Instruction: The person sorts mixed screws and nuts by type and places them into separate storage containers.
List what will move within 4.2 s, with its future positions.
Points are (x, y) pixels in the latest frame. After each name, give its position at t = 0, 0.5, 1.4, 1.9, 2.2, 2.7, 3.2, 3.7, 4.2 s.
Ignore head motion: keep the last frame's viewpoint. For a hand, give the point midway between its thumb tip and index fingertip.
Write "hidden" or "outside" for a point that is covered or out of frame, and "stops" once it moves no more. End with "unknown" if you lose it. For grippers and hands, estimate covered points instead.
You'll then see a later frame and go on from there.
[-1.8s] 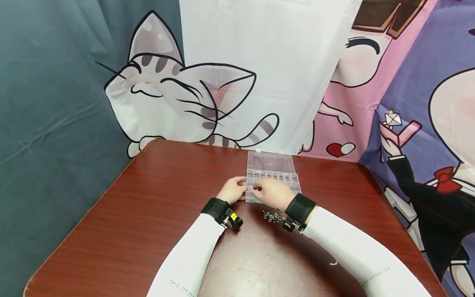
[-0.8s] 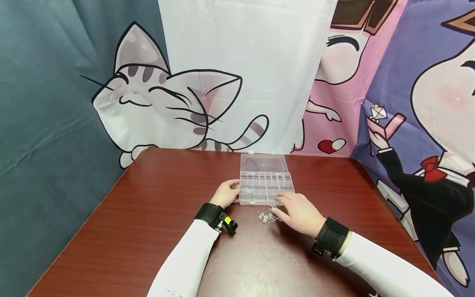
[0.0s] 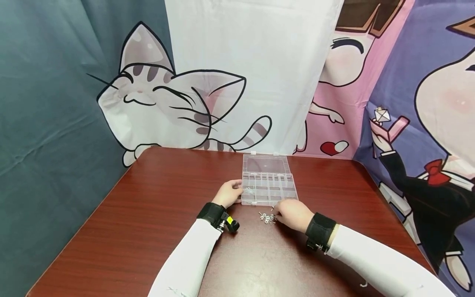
small silver screw: (275, 216) (273, 213) (250, 190) (248, 195) hidden hidden hidden hidden hidden
right hand: (272, 217) (271, 212) (244, 192) (245, 198) (242, 197) (259, 194) (277, 199) (275, 212) (275, 211)

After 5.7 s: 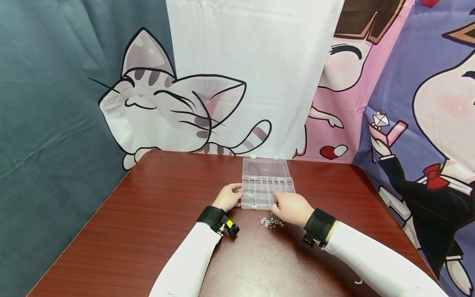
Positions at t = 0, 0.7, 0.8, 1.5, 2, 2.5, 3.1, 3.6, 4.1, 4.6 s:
small silver screw: (275, 203) (251, 194) (250, 194) (248, 197) hidden hidden hidden hidden hidden hidden
small silver screw: (260, 218) (260, 218) (260, 218) (260, 218) (260, 218) (260, 218) (260, 218) (259, 214) (257, 210) (256, 206)
right hand: (272, 206) (248, 195) (246, 196) (243, 201) (249, 199) (263, 204) (258, 218) (255, 218) (256, 218) (254, 209)

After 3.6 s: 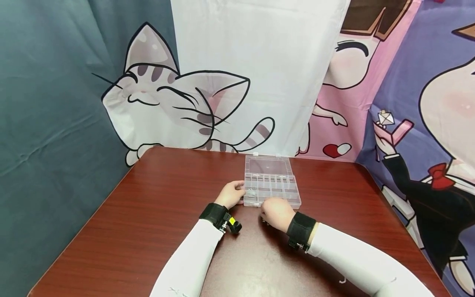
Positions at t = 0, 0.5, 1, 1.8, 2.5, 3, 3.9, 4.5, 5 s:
small silver screw: (261, 211) (260, 207) (258, 203) (251, 190) (250, 196) hidden hidden hidden hidden
right hand: (258, 216) (258, 215) (257, 207) (245, 191) (245, 197) (250, 197) (270, 210) (281, 223) (281, 224)

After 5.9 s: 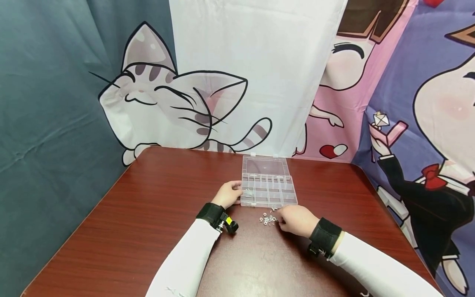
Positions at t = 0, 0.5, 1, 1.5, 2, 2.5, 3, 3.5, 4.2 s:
small silver nut: (278, 219) (278, 217) (272, 188) (262, 184) hidden hidden hidden hidden hidden
right hand: (278, 224) (274, 219) (267, 190) (259, 186) (258, 189) (254, 186) (265, 197) (271, 216) (273, 221)

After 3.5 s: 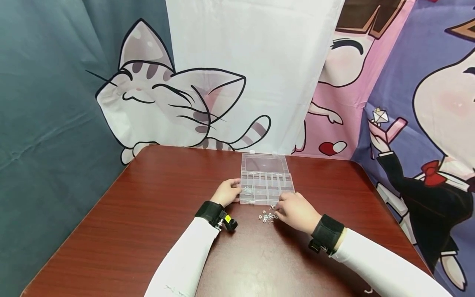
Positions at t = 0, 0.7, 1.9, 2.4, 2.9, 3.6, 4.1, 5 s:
small silver nut: (275, 217) (276, 217) (266, 185) (261, 185) hidden hidden hidden hidden
right hand: (270, 214) (272, 219) (260, 187) (257, 188) (255, 187) (267, 194) (271, 207) (266, 216)

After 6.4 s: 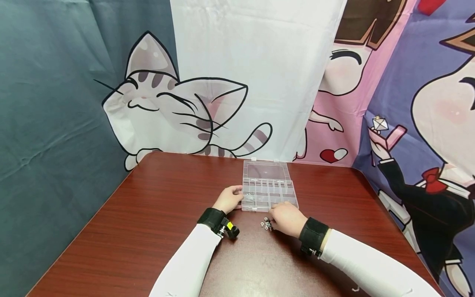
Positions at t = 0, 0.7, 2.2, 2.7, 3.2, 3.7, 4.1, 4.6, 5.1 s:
small silver nut: (272, 221) (270, 201) hidden hidden hidden hidden hidden hidden hidden
right hand: (268, 222) (263, 202) (256, 191) (268, 204) (271, 209) (273, 221) (267, 225) (268, 227) (266, 228)

